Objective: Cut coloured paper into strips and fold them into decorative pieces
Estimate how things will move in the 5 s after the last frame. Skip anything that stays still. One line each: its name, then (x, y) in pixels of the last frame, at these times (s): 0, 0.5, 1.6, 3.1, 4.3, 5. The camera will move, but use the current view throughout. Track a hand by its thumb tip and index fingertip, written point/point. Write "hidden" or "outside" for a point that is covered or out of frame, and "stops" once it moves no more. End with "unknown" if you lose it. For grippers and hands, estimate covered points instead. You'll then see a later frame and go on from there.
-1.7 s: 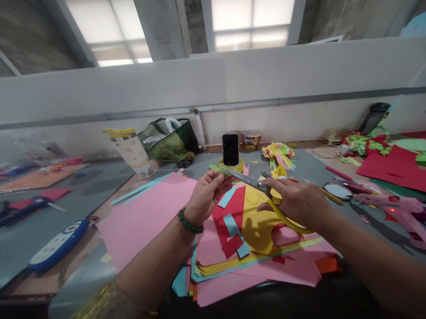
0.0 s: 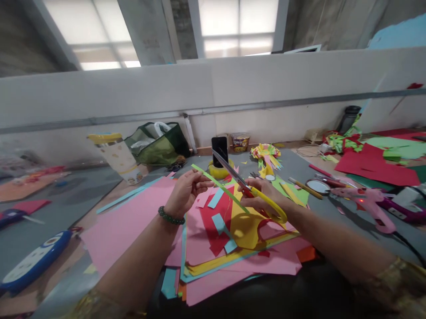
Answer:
yellow-handled scissors: (250, 190) (249, 193) (253, 195) stops
light green paper strip: (219, 185) (225, 189) (204, 172) (208, 173) (209, 175) (211, 175)
left hand: (206, 171)/(198, 175) (241, 198)/(233, 202) (218, 177)/(213, 182) (216, 178)/(213, 181) (219, 178)/(215, 183) (220, 178)/(215, 183)
right hand: (237, 205)/(240, 193) (240, 206)/(239, 194) (250, 206)/(241, 200) (246, 207)/(246, 210) (249, 206)/(246, 203) (244, 208)/(249, 209)

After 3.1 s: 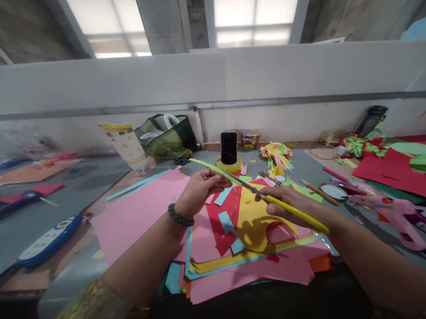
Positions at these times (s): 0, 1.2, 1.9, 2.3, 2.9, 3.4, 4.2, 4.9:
right hand: (259, 208)/(256, 210) (262, 208)/(256, 204) (257, 209)/(259, 210) (253, 217)/(256, 197) (253, 215)/(257, 197) (260, 206)/(258, 193) (262, 204)/(259, 192) (263, 204)/(259, 191)

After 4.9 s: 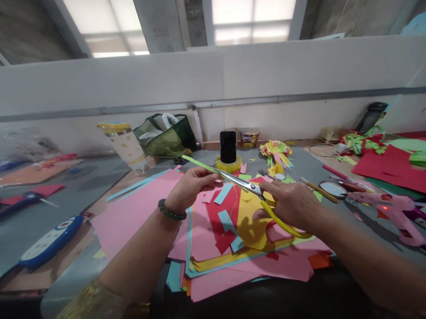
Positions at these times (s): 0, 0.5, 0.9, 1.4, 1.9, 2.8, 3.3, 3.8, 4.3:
yellow-handled scissors: (264, 196) (265, 197) (261, 205) (262, 209) (264, 215) stops
light green paper strip: (211, 168) (217, 171) (228, 183) (237, 195) (244, 198) (244, 195) (243, 197) (245, 199) (244, 195)
left hand: (226, 175)/(220, 176) (223, 171)/(217, 176) (234, 183)/(228, 188) (245, 187)/(243, 193) (251, 199)/(244, 211) (252, 195)/(239, 198) (245, 187)/(239, 195) (249, 194)/(239, 198) (250, 195)/(239, 203)
right hand: (262, 202)/(259, 190) (259, 197)/(261, 193) (259, 194)/(256, 190) (246, 216)/(242, 222) (240, 207)/(252, 213) (243, 199)/(246, 207) (243, 203)/(244, 212) (244, 203)/(243, 213) (243, 203)/(248, 213)

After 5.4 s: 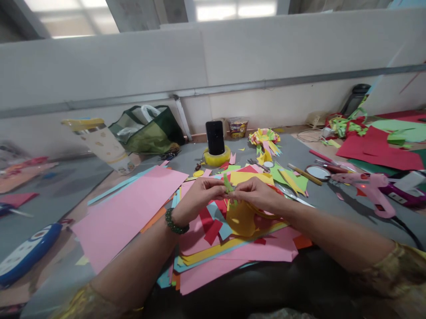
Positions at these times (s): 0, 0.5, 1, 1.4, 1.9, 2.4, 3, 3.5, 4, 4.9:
light green paper strip: (229, 188) (229, 192) (234, 197) (233, 193) (230, 202) (225, 194) (231, 190) (238, 199) (239, 199) (236, 196)
left hand: (233, 189)/(232, 195) (236, 188)/(230, 200) (236, 195)/(232, 206) (240, 193)/(239, 201) (240, 199)/(238, 204) (228, 169)/(231, 187) (241, 196)/(231, 198) (239, 207)/(232, 212) (240, 207)/(232, 211) (237, 204)/(234, 208)
right hand: (225, 196)/(236, 206) (226, 198)/(239, 208) (228, 185)/(236, 193) (229, 181)/(238, 189) (226, 191)/(235, 195) (243, 182)/(240, 187) (232, 201)/(236, 199) (233, 185)/(237, 187) (234, 178)/(239, 182) (239, 185)/(239, 188)

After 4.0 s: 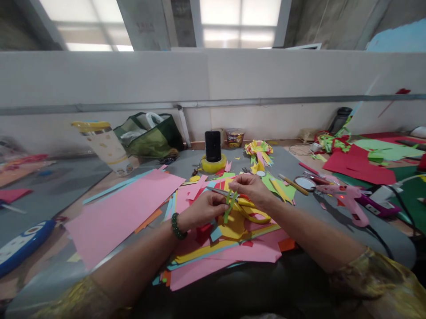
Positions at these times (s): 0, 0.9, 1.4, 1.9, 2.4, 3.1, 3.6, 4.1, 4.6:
light green paper strip: (231, 203) (228, 200) (233, 203) (229, 199) (220, 205) (216, 203) (216, 199) (223, 198) (225, 196)
left hand: (232, 211)/(224, 215) (229, 208)/(226, 212) (231, 198)/(231, 193) (229, 200)/(235, 202) (231, 196)/(229, 205) (229, 188)/(229, 198) (228, 185)/(224, 199) (229, 189)/(227, 196) (230, 194)/(227, 194)
right hand: (227, 183)/(232, 188) (231, 190)/(231, 193) (234, 191)/(235, 197) (231, 192)/(231, 196) (228, 194)/(226, 196) (229, 196)/(222, 196) (223, 192)/(225, 189) (227, 192)/(225, 197) (226, 192)/(227, 198)

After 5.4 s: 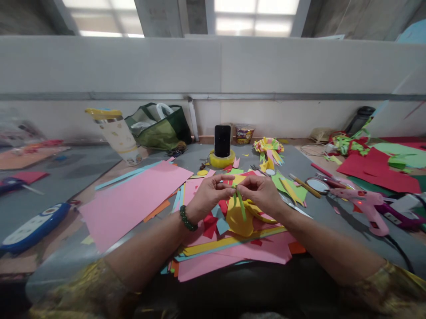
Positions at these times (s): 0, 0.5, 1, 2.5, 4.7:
light green paper strip: (239, 198) (237, 200) (237, 202) (229, 177) (230, 200)
left hand: (242, 192)/(236, 180) (241, 194)/(234, 175) (241, 195)/(233, 171) (240, 181)/(234, 187) (242, 197)/(233, 201)
right hand: (236, 187)/(240, 194) (234, 186)/(239, 194) (231, 188)/(235, 194) (231, 185)/(237, 192) (260, 174)/(266, 185)

